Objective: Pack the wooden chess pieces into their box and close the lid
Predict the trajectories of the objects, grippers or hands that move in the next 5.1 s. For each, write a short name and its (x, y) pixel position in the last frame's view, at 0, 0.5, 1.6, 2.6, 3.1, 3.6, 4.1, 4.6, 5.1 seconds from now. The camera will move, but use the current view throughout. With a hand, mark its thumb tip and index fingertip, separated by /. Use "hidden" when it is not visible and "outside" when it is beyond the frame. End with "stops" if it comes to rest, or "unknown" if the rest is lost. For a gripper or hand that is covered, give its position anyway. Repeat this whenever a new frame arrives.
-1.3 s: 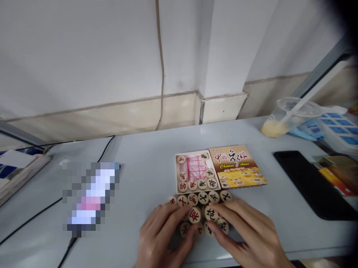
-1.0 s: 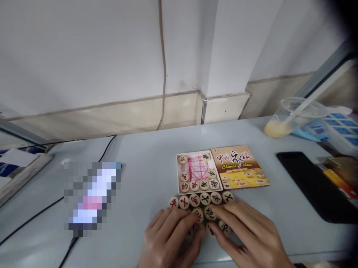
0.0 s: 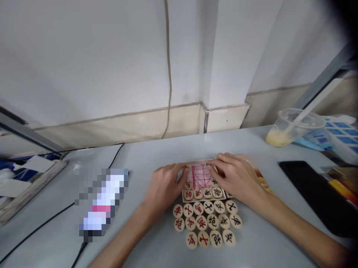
wooden chess piece, red soldier: (188, 170) (190, 173) (194, 175) (190, 223) stops
wooden chess piece, black elephant: (208, 168) (206, 173) (203, 174) (225, 219) stops
wooden chess piece, red horse: (188, 183) (188, 183) (188, 183) (188, 183) (188, 183) (188, 183) (188, 183) (194, 177) (195, 176)
wooden chess piece, black soldier: (214, 181) (214, 181) (214, 181) (214, 181) (214, 181) (213, 181) (212, 181) (206, 176) (204, 175)
left hand: (185, 168)/(187, 166) (190, 177)/(191, 171) (195, 179)/(194, 172) (187, 232)/(190, 222) (184, 230)/(189, 222) (187, 178)/(190, 178) (187, 180)/(182, 192) (190, 177)/(188, 172) (193, 180)/(192, 172)
right hand: (212, 164)/(210, 166) (210, 175)/(206, 173) (208, 180)/(201, 169) (235, 229)/(226, 214) (237, 226)/(230, 217) (211, 173)/(211, 174) (215, 177)/(221, 186) (211, 177)/(207, 173) (209, 178)/(206, 173)

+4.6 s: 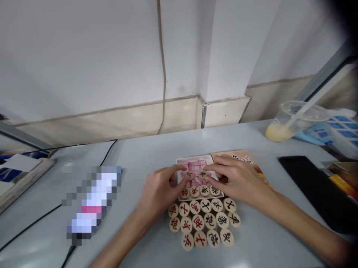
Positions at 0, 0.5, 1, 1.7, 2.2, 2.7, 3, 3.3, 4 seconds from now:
wooden chess piece, red horse: (190, 176) (192, 174) (192, 183) (191, 184) (178, 227) (173, 226) stops
wooden chess piece, black soldier: (203, 174) (201, 174) (202, 179) (203, 180) (234, 218) (238, 220) (235, 219) stops
left hand: (186, 176)/(185, 171) (190, 179)/(189, 170) (190, 189)/(189, 180) (191, 190)/(190, 181) (173, 234)/(174, 219) (171, 237)/(169, 218) (170, 236)/(170, 218) (167, 236)/(166, 218) (192, 193)/(196, 199)
right hand: (208, 175)/(204, 171) (206, 176)/(203, 171) (207, 182)/(201, 174) (209, 188)/(205, 177) (241, 231)/(239, 214) (245, 234)/(241, 215) (245, 237)/(241, 223) (251, 233)/(247, 225) (212, 190)/(216, 200)

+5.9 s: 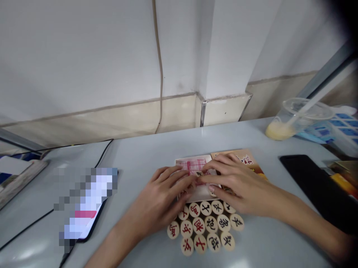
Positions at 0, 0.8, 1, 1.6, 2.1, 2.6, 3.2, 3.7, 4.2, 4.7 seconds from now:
wooden chess piece, red chariot: hidden hidden (192, 186) (196, 251) (201, 249) (201, 246) stops
wooden chess piece, black chariot: (200, 175) (200, 178) (199, 178) (218, 236) (217, 245) stops
wooden chess piece, red general: (184, 196) (184, 196) (184, 196) (184, 196) (184, 196) (184, 196) (184, 196) (183, 197) (186, 189) (186, 189)
left hand: (187, 197)/(199, 180) (198, 196)/(198, 185) (195, 192)/(195, 184) (196, 256)/(195, 247) (198, 261)/(197, 252) (196, 253)/(197, 251) (184, 187)/(187, 188) (184, 193)/(184, 189) (187, 193)/(187, 185) (187, 192)/(188, 185)
right hand: (211, 188)/(199, 185) (211, 188)/(199, 190) (212, 189)/(199, 189) (245, 263)/(218, 257) outside/(215, 264) outside (212, 187)/(208, 188) (213, 193)/(209, 190) (211, 192)/(207, 183) (210, 194)/(206, 184)

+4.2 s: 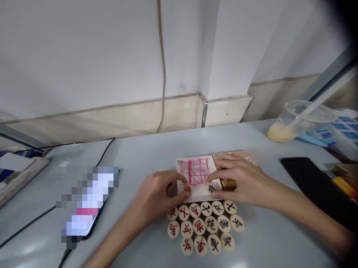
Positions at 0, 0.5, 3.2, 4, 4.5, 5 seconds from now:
wooden chess piece, red general: (187, 189) (187, 188) (187, 248) stops
wooden chess piece, black general: (211, 188) (210, 188) (229, 244) stops
left hand: (188, 192)/(188, 184) (188, 191)/(189, 185) (157, 229)/(167, 223) (173, 163)/(178, 167) (184, 169)/(184, 184) (184, 173)/(184, 186)
right hand: (212, 193)/(208, 183) (211, 195)/(207, 184) (250, 233)/(241, 233) (206, 180)/(207, 183) (212, 183)/(209, 182) (213, 176)/(219, 184)

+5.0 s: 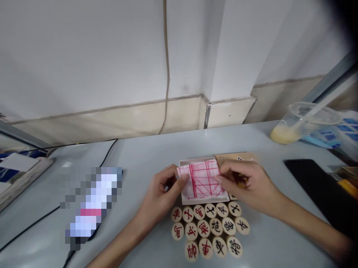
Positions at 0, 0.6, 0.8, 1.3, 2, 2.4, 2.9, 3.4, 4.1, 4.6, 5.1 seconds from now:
wooden chess piece, red horse: (178, 231) (178, 231) (178, 231) (178, 231) (178, 231) (178, 231) (178, 231) (178, 231) (178, 231) (178, 231) (182, 213)
wooden chess piece, black soldier: (242, 226) (242, 226) (242, 226) (242, 226) (242, 226) (242, 226) (242, 226) (242, 226) (242, 226) (243, 226) (252, 222)
folded red-lined chessboard sheet: (200, 179) (203, 181) (204, 181) (202, 171) (201, 171) (201, 176) (202, 175) (204, 178) stops
left hand: (189, 175)/(188, 188) (189, 176)/(185, 186) (190, 177)/(187, 185) (187, 179)/(189, 179) (188, 177)/(188, 185) (181, 179)/(193, 176) (185, 176)/(189, 166) (182, 175)/(189, 175) (178, 188)/(181, 185) (174, 244)/(171, 229) unknown
right hand: (217, 178)/(224, 186) (220, 179)/(229, 185) (221, 178)/(219, 175) (222, 179)/(222, 178) (220, 177)/(220, 176) (218, 178)/(213, 161) (220, 174)/(215, 158) (220, 174)/(212, 160) (233, 191)/(223, 184) (252, 243)/(253, 224) (259, 234)/(258, 219)

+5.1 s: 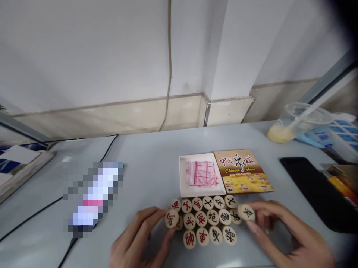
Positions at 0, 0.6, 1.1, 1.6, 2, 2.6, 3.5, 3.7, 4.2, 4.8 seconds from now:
wooden chess piece, red horse: (182, 204) (186, 186) (187, 188) stops
wooden chess piece, black soldier: (246, 212) (220, 187) (219, 186) stops
wooden chess piece, red character: (176, 205) (176, 205) (176, 205) (176, 205) (176, 205) (175, 195) (196, 188) stops
wooden chess piece, black advisor: (230, 201) (230, 201) (230, 201) (230, 201) (230, 201) (232, 197) (206, 187) stops
right hand: (252, 223)/(252, 209) (226, 196)/(225, 184) (227, 200)/(219, 184) (230, 198)/(221, 187) (242, 212)/(241, 200) (236, 207)/(236, 195) (222, 192)/(214, 180) (235, 193)/(228, 176) (237, 196)/(230, 181) (241, 229)/(239, 214)

